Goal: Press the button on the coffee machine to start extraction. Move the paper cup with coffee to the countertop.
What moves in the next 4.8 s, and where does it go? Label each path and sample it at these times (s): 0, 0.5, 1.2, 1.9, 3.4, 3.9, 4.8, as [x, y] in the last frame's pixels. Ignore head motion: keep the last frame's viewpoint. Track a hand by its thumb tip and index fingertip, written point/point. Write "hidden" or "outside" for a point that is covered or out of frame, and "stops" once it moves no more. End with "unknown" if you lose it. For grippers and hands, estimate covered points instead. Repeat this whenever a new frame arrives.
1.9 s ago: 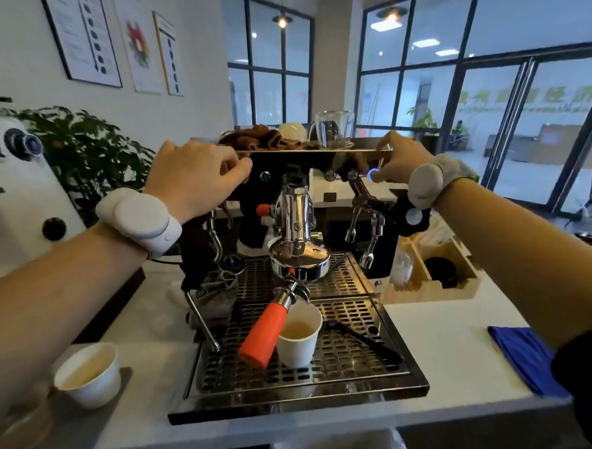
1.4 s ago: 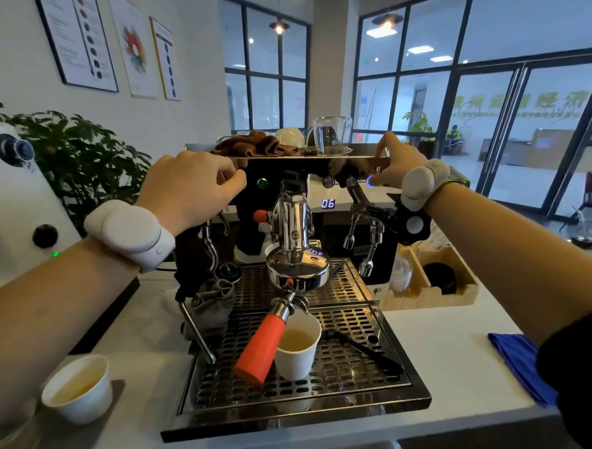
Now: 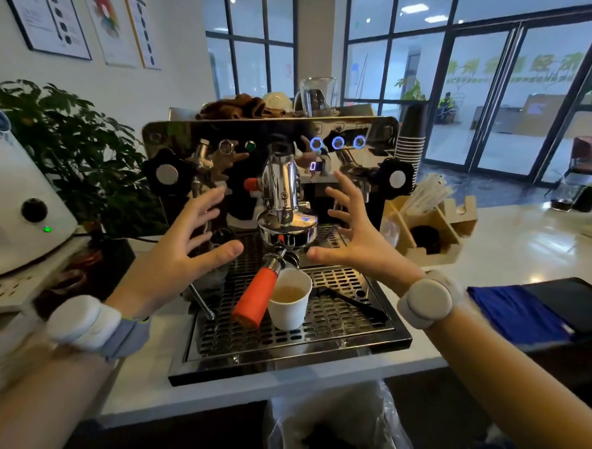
white paper cup: [289, 300] [289, 300] [289, 298] [293, 316] outside [551, 246] [489, 233]
left hand: [239, 243]/[225, 184] [245, 312]/[237, 260] [286, 318]/[286, 281] [292, 344]/[286, 299] outside/[576, 265] [562, 258]/[530, 243] [496, 245]/[468, 234]
right hand: [304, 252]/[334, 171] [303, 320]/[314, 264] [292, 317]/[297, 281] [300, 338]/[307, 298] outside [552, 262]/[555, 241] [499, 242]/[489, 226]

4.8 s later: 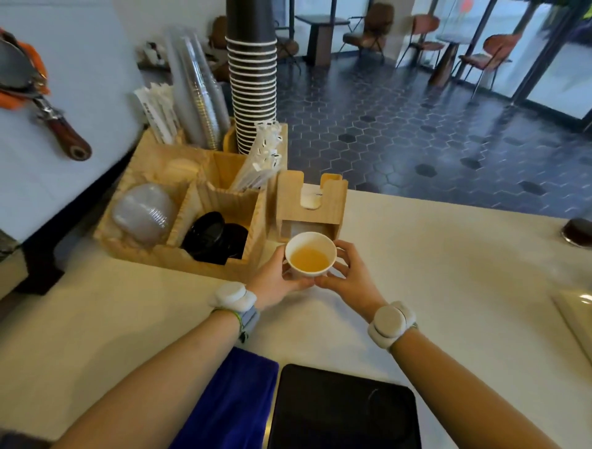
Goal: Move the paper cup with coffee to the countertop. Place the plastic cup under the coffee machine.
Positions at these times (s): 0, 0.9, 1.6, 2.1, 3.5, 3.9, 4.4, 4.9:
left hand: [316, 280]/[298, 243] [307, 271]/[276, 228] outside unknown
right hand: [312, 277]/[330, 243] [324, 266]/[348, 220] outside/[18, 233] outside outside outside outside outside

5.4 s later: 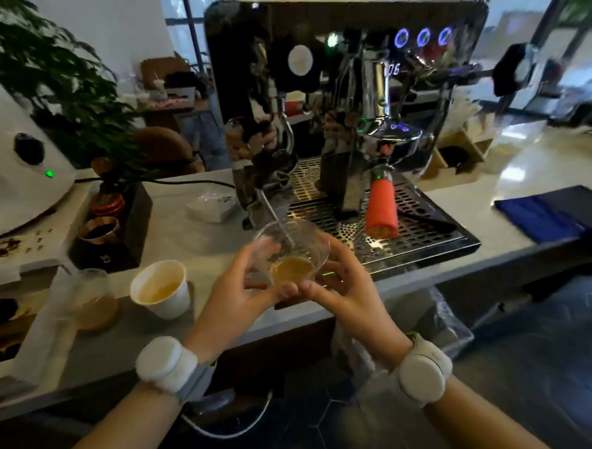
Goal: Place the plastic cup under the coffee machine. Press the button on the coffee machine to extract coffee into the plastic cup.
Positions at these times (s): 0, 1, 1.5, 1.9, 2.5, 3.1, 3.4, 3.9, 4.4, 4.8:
clear plastic cup: [290, 257] [376, 215] stops
left hand: [294, 288]/[277, 235] [394, 228]/[371, 199] [378, 242]/[344, 199] [362, 140]/[370, 102] outside outside outside outside outside outside
right hand: [300, 284]/[313, 235] [386, 231]/[382, 201] [401, 223]/[400, 183] [471, 135]/[478, 86] outside [449, 37]/[455, 3] [445, 34]/outside [443, 36]/outside [442, 29]/outside [436, 35]/outside

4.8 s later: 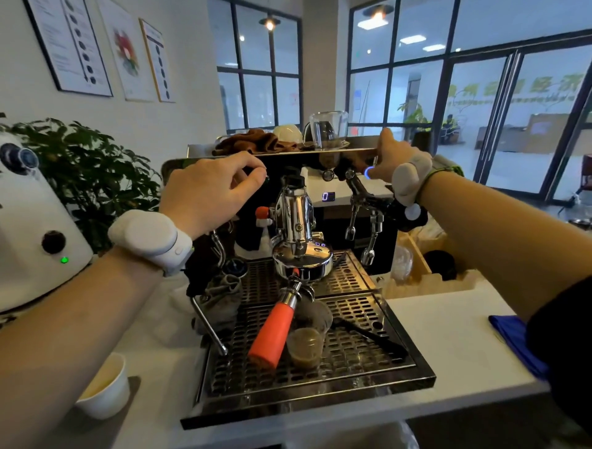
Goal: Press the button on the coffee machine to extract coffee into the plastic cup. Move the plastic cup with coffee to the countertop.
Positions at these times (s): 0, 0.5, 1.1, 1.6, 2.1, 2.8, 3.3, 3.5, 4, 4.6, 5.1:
clear plastic cup: [308, 334] [308, 334] [308, 334] [308, 334] [308, 334] [308, 334] [308, 334] [308, 334] [307, 330] [346, 352] [503, 354]
left hand: [261, 165]/[263, 163] [265, 167]/[267, 166] [265, 169]/[267, 168] [266, 170]/[266, 171] [276, 175]/[271, 177] [275, 224]/[274, 191] [251, 310]/[259, 282] [279, 356]/[277, 312] [306, 356]/[298, 315] [340, 388]/[336, 345] [517, 385]/[493, 346]
right hand: [366, 170]/[382, 146] [369, 169]/[383, 148] [369, 170]/[383, 148] [370, 173]/[383, 147] [358, 160]/[366, 157] [316, 204]/[324, 161] [333, 325]/[350, 248] [321, 361]/[333, 287] [309, 355]/[312, 314] [349, 384]/[363, 340] [508, 382]/[520, 334]

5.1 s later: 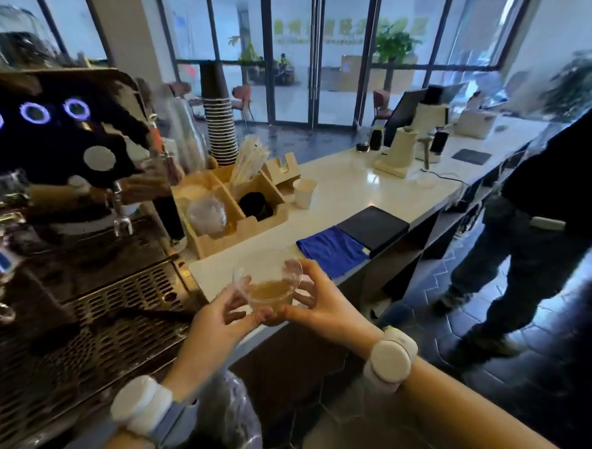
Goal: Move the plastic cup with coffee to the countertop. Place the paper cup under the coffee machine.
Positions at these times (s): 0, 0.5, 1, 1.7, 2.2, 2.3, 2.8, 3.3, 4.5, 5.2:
clear plastic cup: [268, 285] [376, 214] [377, 182] [357, 167] [345, 176] [343, 177] [338, 179] stops
left hand: [271, 313]/[262, 279] [374, 236]/[361, 218] [378, 197]/[367, 185] [364, 175]/[346, 168] [355, 179]/[331, 177] [353, 179]/[329, 177] [347, 182]/[326, 177] [354, 178]/[326, 176] [307, 308]/[235, 332] outside
right hand: [273, 309]/[284, 259] [370, 238]/[373, 210] [375, 203]/[380, 182] [361, 180]/[358, 164] [352, 184]/[346, 170] [350, 184]/[344, 170] [347, 181]/[340, 169] [360, 160]/[350, 147] [305, 291]/[256, 263] outside

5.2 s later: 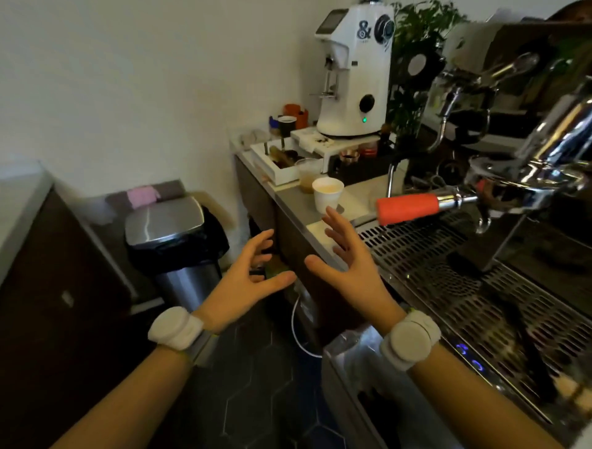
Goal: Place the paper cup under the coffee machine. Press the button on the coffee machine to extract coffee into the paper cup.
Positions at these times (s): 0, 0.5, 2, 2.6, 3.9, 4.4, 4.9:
white paper cup: [327, 195] [327, 195] [328, 152] [355, 188] [441, 246] [425, 234] [425, 234]
left hand: [291, 278]/[275, 230] [285, 197]/[283, 171] [311, 155]/[325, 139] [335, 193]/[358, 178] [422, 251]/[445, 232] [422, 191]/[448, 159] [511, 54]/outside
right hand: [305, 258]/[324, 209] [304, 203]/[329, 176] [319, 163]/[344, 154] [340, 199]/[371, 194] [420, 258]/[473, 257] [466, 216]/[542, 206] [582, 59]/outside

